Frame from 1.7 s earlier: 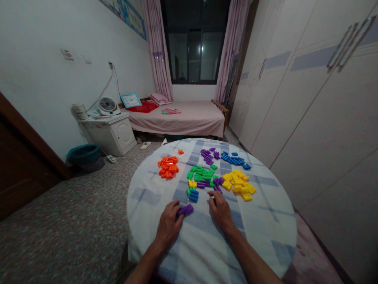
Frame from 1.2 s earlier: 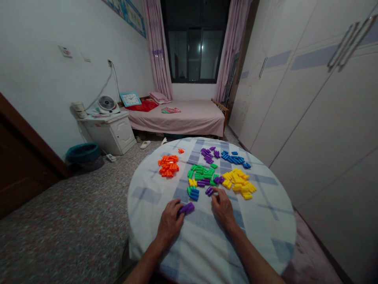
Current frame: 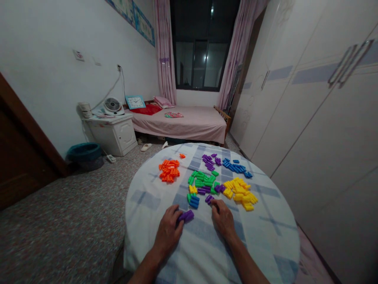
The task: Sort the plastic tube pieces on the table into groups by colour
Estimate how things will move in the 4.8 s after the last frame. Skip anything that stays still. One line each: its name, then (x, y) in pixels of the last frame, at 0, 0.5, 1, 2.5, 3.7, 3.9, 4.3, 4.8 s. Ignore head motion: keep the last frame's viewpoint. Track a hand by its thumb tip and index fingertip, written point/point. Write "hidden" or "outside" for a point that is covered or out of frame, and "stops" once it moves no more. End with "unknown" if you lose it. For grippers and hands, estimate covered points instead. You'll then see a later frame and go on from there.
left hand: (180, 220)/(184, 213) (185, 219)/(183, 203) stops

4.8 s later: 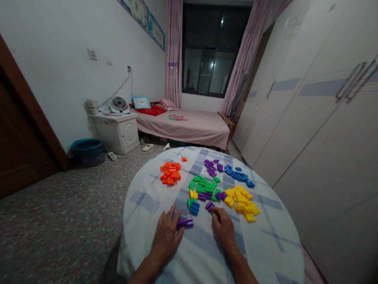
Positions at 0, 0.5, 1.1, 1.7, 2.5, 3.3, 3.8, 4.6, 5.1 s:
purple tube pieces: (185, 222) (185, 222) (185, 223) (185, 222) (185, 223) (185, 222) (186, 221) (185, 220) (202, 208)
left hand: (179, 227)/(182, 210) (180, 227)/(182, 210) (180, 227)/(182, 212) (180, 227)/(182, 212) (179, 227)/(182, 212) (180, 227)/(182, 215) (178, 226)/(182, 216) (180, 221)/(181, 221) (199, 205)/(200, 203)

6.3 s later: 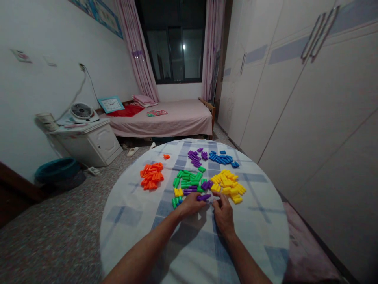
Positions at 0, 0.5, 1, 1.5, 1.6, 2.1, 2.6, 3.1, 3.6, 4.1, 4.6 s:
purple tube pieces: (203, 197) (192, 163) hidden hidden hidden hidden hidden hidden hidden hidden hidden
purple tube pieces: (207, 185) (207, 185) (207, 185) (207, 185) (207, 185) (210, 186) (202, 175) hidden hidden hidden hidden
left hand: (204, 203)/(205, 204) (197, 165)/(195, 160) (206, 173)/(207, 171) (206, 175)/(205, 175) (203, 177)/(203, 177) (213, 191)/(212, 185) (202, 180)/(205, 175) (192, 202)/(196, 193) (192, 195)/(195, 189) (194, 184)/(193, 186) (184, 173)/(183, 169)
right hand: (215, 200)/(212, 194) (215, 201)/(210, 195) (213, 202)/(208, 197) (212, 203)/(207, 199) (212, 203)/(206, 200) (212, 203)/(207, 202) stops

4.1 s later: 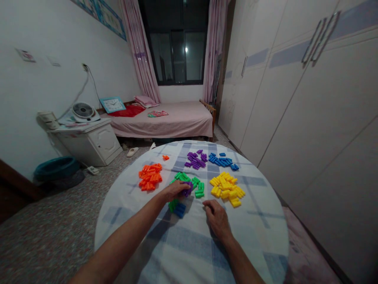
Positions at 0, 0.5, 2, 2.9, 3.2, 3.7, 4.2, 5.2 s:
yellow tube pieces: (174, 193) (174, 193) (182, 189) hidden hidden hidden hidden hidden
green tube pieces: (180, 177) (180, 177) (180, 177) (181, 180) (174, 183) (159, 197) (156, 202) (131, 211)
green tube pieces: hidden hidden hidden (166, 199) (166, 199) (166, 199) (166, 199) (160, 213)
left hand: (192, 186)/(191, 188) (183, 174)/(182, 170) (183, 189)/(181, 190) (188, 179)/(186, 173) (180, 182)/(180, 179) (170, 191)/(172, 192) (166, 200)/(167, 196) (176, 214)/(180, 203)

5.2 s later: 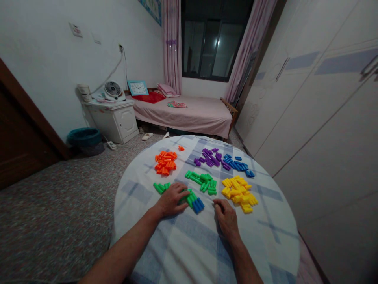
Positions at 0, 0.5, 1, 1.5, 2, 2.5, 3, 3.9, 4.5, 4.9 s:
green tube pieces: (182, 197) (173, 184) (168, 184) (168, 184) hidden hidden hidden hidden hidden hidden
green tube pieces: (193, 177) (193, 177) (193, 177) (194, 177) (180, 180) (165, 184) (165, 184) (165, 184) hidden hidden
green tube pieces: hidden hidden hidden hidden (204, 174) (204, 174) (204, 174) (206, 173) (161, 177) (162, 182)
left hand: (186, 203)/(191, 194) (172, 189)/(175, 182) (192, 205)/(199, 196) (191, 180)/(195, 172) (178, 183)/(178, 183) (189, 183)/(194, 175) (192, 182)/(192, 178) (203, 176)/(204, 172) (161, 180)/(163, 172) (164, 185)/(166, 179)

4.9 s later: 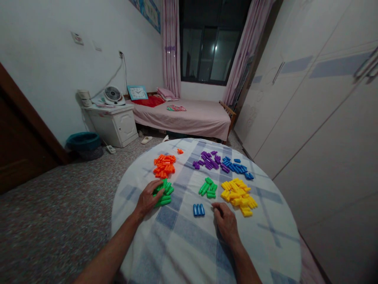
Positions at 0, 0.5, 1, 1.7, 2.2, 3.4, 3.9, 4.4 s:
blue tube pieces: (199, 210) (198, 210) (203, 211) (217, 213) hidden hidden hidden hidden
green tube pieces: (208, 189) (208, 189) (208, 189) (208, 189) (208, 189) (197, 200) (201, 200) (197, 195)
left hand: (162, 189)/(164, 183) (160, 187)/(160, 182) (157, 185)/(159, 182) (155, 185)/(158, 183) (155, 185)/(158, 184) (162, 186)/(163, 181) (205, 209)/(202, 189) (194, 205)/(197, 195)
right hand: (217, 209)/(212, 206) (202, 217)/(200, 202) (203, 215)/(201, 206) (216, 207)/(214, 207) unknown

